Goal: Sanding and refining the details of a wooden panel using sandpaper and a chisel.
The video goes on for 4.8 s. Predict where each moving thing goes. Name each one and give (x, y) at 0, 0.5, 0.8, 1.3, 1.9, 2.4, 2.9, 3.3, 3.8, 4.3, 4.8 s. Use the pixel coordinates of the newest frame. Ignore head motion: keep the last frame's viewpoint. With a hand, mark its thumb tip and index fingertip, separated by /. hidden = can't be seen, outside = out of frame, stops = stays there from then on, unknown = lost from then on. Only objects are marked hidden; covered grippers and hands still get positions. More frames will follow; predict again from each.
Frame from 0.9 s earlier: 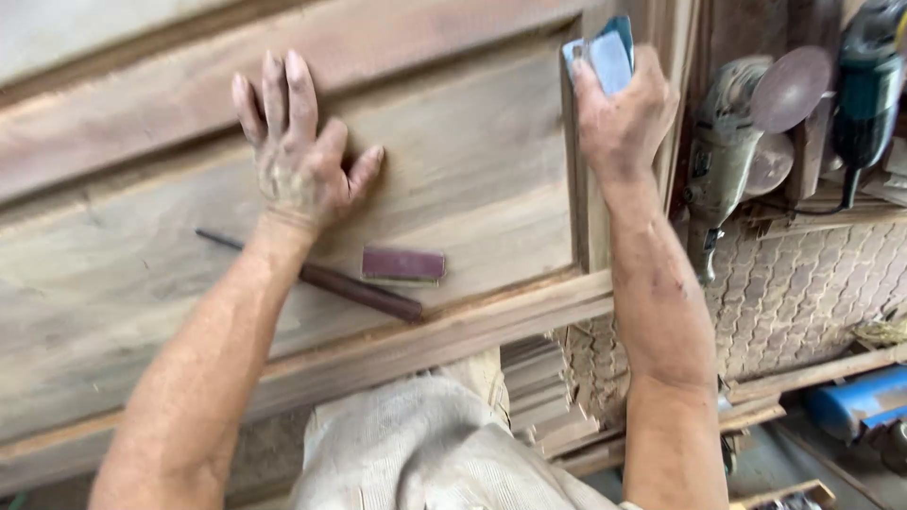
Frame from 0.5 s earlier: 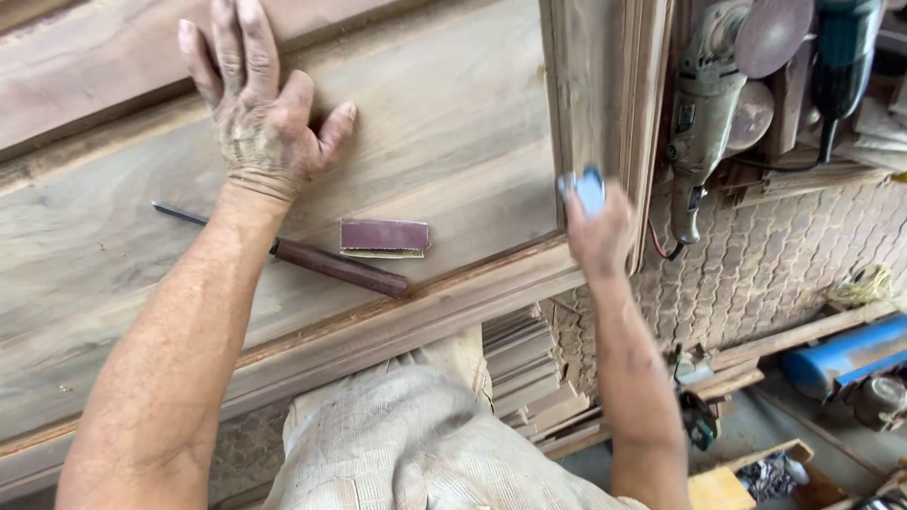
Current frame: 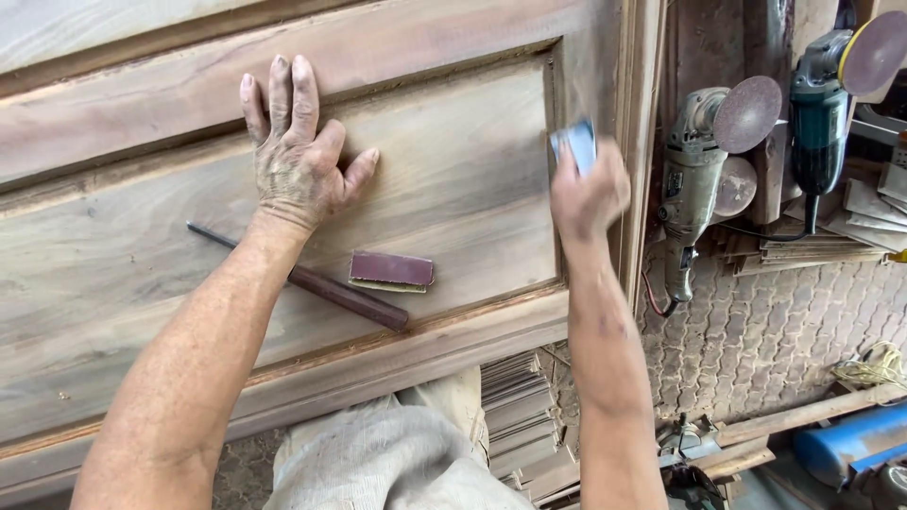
folded blue sandpaper: (575, 146) (577, 216) (554, 298) (322, 196) stops
wooden-handled chisel: (299, 276) (299, 276) (299, 276) (305, 279) (364, 341) (502, 269) (488, 156) (489, 166) (501, 255) (509, 328) (514, 350)
left hand: (368, 156)/(329, 151) (362, 167)/(324, 151) (369, 180)/(330, 171) (331, 317)/(308, 320) (385, 395)/(379, 385) (511, 310)/(509, 317) (509, 173)/(484, 190) (516, 186)/(491, 196) (524, 281)/(501, 282) (527, 354)/(509, 351) (525, 376)/(508, 374)
right hand: (567, 147)/(589, 143) (564, 216)/(582, 217) (541, 314)/(559, 299) (400, 401)/(407, 369) (505, 363)/(488, 339) (495, 217)/(484, 224) (517, 97)/(500, 127) (516, 105)/(505, 135) (529, 209)/(518, 231) (535, 291)/(526, 310) (540, 310)/(527, 322)

